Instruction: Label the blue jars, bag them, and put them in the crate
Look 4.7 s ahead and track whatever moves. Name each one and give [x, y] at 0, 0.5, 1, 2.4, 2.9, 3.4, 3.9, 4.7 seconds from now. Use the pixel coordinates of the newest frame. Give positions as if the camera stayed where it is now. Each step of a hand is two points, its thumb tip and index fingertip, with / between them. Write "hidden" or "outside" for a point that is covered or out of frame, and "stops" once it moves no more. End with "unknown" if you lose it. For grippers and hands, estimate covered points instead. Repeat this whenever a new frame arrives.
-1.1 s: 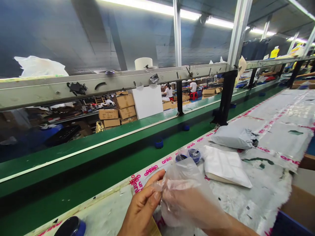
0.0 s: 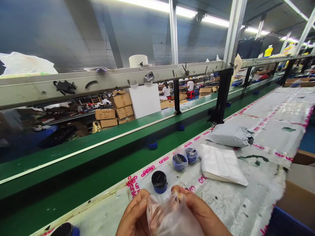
clear plastic bag: [172, 216] [167, 214] [166, 193] [163, 180] [158, 175] [158, 186] [156, 191] [193, 180]
blue jar with black lid: [159, 182] [159, 182] [159, 182] [156, 183] [156, 181] [155, 190] [159, 193] [197, 179]
right hand: [178, 196]/[175, 200] [168, 194]/[172, 202] [163, 173]/[164, 179] [167, 184]/[162, 182] [161, 183]/[165, 186] [168, 172]/[172, 181] [153, 182]/[156, 181] [190, 169]/[186, 169]

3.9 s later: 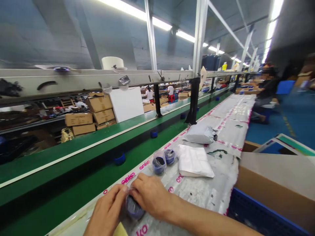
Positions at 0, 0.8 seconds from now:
clear plastic bag: [133, 204] [170, 183]
blue jar with black lid: [134, 206] [172, 183]
left hand: [126, 186]/[126, 198] [161, 159]/[162, 160]
right hand: [131, 194]/[134, 192] [168, 172]/[165, 173]

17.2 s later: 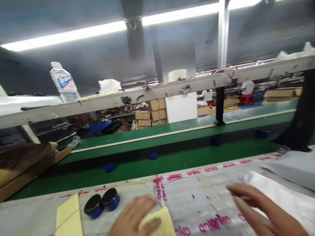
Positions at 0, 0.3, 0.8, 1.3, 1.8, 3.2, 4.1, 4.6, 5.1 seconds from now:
blue jar with black lid: [109, 167] [109, 167] [110, 165] [156, 170] [169, 174] [176, 184] [180, 185] [181, 183] hidden
blue jar with black lid: [154, 155] [154, 155] [151, 157] [185, 161] [202, 171] [198, 186] [197, 181] [198, 184] [198, 184]
blue jar with black lid: [217, 140] [217, 140] [217, 140] [217, 140] [217, 140] [217, 140] [217, 140] [202, 140] [203, 141]
left hand: [141, 218]/[147, 198] [101, 162]/[98, 156] [111, 167]/[112, 156] [159, 178]/[162, 162] [174, 162]/[173, 172] [178, 193]/[177, 174] [181, 194]/[179, 180] [177, 189]/[180, 177] unknown
right hand: [219, 193]/[214, 178] [151, 157]/[155, 147] [150, 159]/[151, 149] [184, 166]/[185, 150] [206, 161]/[201, 170] [196, 194]/[196, 179] [198, 194]/[192, 175] [196, 144]/[199, 138] [198, 136]/[199, 135]

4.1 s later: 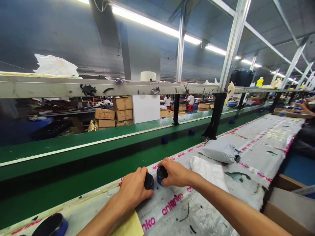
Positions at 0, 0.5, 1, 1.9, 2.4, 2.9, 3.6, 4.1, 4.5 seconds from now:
blue jar with black lid: [164, 140] [164, 138] [165, 138] [162, 168] [166, 166] [178, 167] [172, 170] stops
yellow label sheet: [130, 226] [130, 226] [130, 226] [130, 226] [130, 226] [130, 226] [129, 227] [130, 217] [128, 221]
right hand: [163, 185]/[159, 169] [161, 141]/[163, 137] [162, 135]/[163, 134] [174, 163]/[166, 147] [171, 178]/[165, 159] [179, 171]/[175, 159] [145, 235]/[143, 206] [149, 216]/[148, 201] [151, 211]/[146, 208]

